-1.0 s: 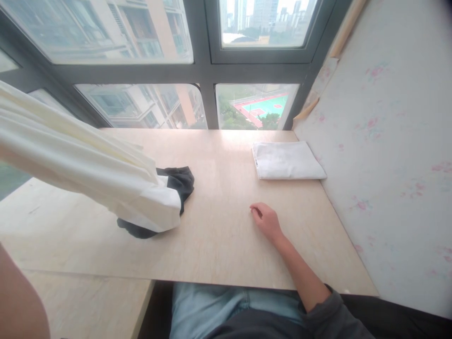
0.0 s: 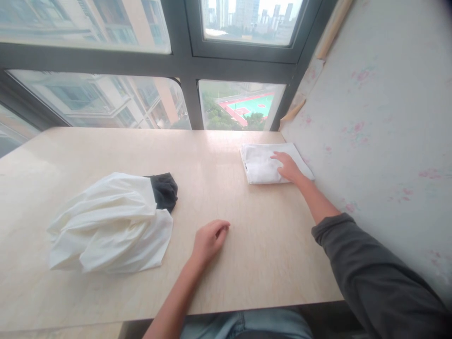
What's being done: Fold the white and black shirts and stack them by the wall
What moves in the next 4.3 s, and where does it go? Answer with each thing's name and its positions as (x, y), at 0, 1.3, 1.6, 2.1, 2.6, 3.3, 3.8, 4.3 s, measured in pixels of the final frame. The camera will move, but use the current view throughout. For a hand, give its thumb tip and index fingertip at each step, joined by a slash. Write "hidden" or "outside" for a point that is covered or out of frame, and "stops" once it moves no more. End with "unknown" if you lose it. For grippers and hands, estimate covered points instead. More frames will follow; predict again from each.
white shirt with black square print: (272, 162) (272, 162) (272, 163) (267, 168) (247, 191) (239, 227) (166, 229) (86, 231)
left hand: (221, 230)/(228, 229) (220, 226)/(225, 225) (218, 227)/(225, 226) (217, 228)/(225, 226) (210, 227)/(216, 224) (242, 235)/(237, 231) unknown
right hand: (280, 169)/(271, 159) (288, 168)/(283, 165) (290, 156)/(285, 156) unknown

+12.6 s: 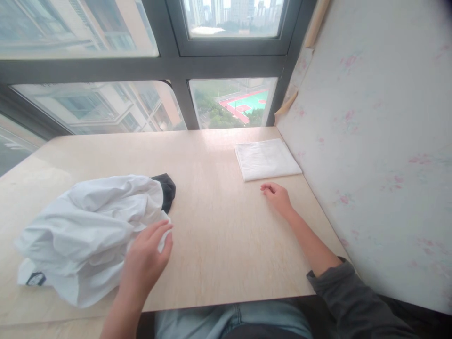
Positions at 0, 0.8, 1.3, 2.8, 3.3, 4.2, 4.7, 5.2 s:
white T-shirt with small chest logo: (267, 159) (264, 159) (263, 160) (260, 162) (273, 152) (241, 146) (238, 229) (132, 212)
left hand: (171, 235)/(173, 228) (212, 219)/(213, 222) (211, 219)/(213, 223) (210, 218)/(212, 223) (210, 219)/(212, 224) (211, 224)/(211, 228) (231, 238)/(201, 204) (123, 214)/(120, 209)
right hand: (267, 189)/(262, 188) (269, 165)/(264, 162) (272, 159)/(266, 156) (274, 153)/(273, 151) (291, 124)/(293, 124) unknown

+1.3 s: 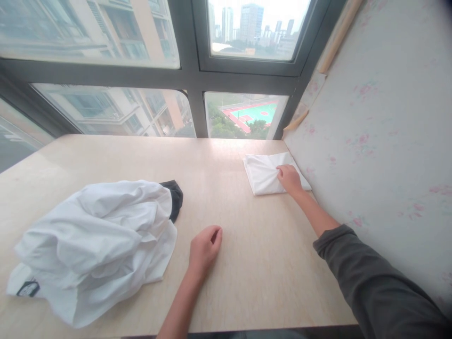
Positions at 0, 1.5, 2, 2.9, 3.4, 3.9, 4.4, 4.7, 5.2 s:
white T-shirt with small chest logo: (273, 173) (270, 174) (287, 167) (274, 165) (276, 253) (155, 224) (122, 230) (108, 232) (108, 232)
left hand: (220, 231)/(221, 235) (220, 231)/(221, 236) (219, 232)/(220, 237) (220, 238)/(220, 241) (249, 256)/(218, 217) (148, 226)/(144, 219) unknown
right hand: (282, 172)/(276, 169) (284, 167)/(283, 165) (309, 142)/(310, 142) unknown

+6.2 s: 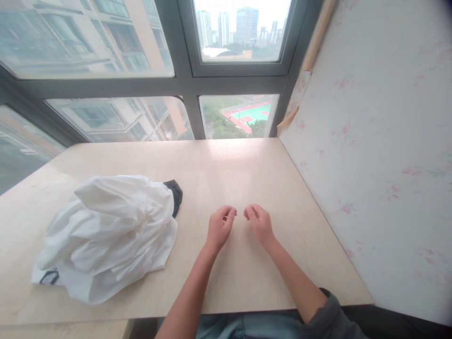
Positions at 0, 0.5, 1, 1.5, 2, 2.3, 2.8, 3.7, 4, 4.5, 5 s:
white T-shirt with small chest logo: (113, 226) (113, 226) (113, 226) (113, 226) (113, 226) (113, 226) (113, 226) (113, 226) (124, 218) (154, 196) (230, 210)
left hand: (234, 212)/(237, 217) (237, 214)/(237, 224) (237, 214)/(237, 224) (237, 215)/(237, 224) (237, 214)/(237, 224) (237, 214)/(237, 224) (237, 214)/(236, 224) (189, 206)/(186, 192) (144, 198)/(138, 197) (130, 155)/(128, 153) (197, 167)/(199, 167)
right hand: (248, 208)/(245, 214) (241, 214)/(244, 225) (241, 214)/(243, 226) (241, 214)/(243, 226) (241, 215)/(243, 226) (241, 214)/(243, 226) (241, 215)/(244, 226) (241, 215)/(240, 225) stops

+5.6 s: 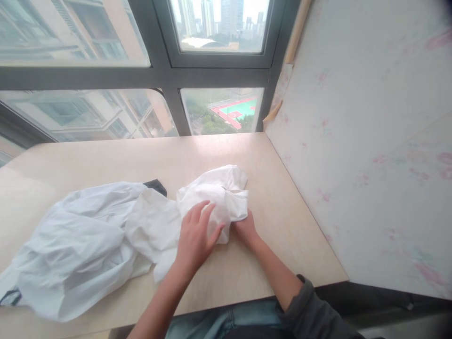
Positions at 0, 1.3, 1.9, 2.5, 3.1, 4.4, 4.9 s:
white T-shirt with small chest logo: (198, 212) (210, 233) (207, 241) (210, 244) (212, 257) hidden hidden
left hand: (217, 222)/(214, 204) (192, 271)/(193, 247) (199, 270)/(202, 264) (227, 279)/(231, 267) (201, 240)/(203, 231) unknown
right hand: (228, 213)/(228, 206) (261, 223)/(255, 221) (262, 242)/(252, 236) (246, 227)/(237, 219) (259, 200)/(258, 192) unknown

